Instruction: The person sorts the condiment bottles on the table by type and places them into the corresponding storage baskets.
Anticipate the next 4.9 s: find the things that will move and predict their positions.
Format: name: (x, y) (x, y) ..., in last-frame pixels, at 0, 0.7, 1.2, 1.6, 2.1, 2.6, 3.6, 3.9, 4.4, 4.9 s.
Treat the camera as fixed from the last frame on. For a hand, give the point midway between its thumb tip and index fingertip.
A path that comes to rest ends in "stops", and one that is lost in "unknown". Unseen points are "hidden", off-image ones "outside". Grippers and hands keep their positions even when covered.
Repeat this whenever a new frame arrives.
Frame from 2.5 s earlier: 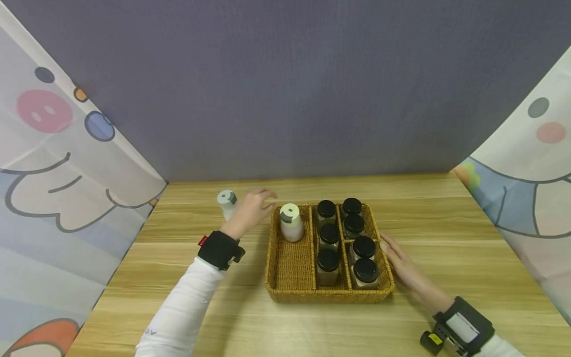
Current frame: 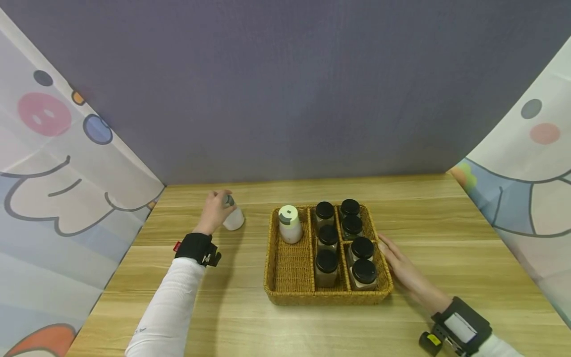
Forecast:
white shaker with gray-blue cap: (231, 213) (232, 216) (235, 212) (241, 210) (254, 216) (269, 225) (289, 245) (291, 249) stops
left hand: (229, 201) (230, 204) (235, 199) (241, 198) (255, 205) (273, 216) (296, 241) (298, 245) stops

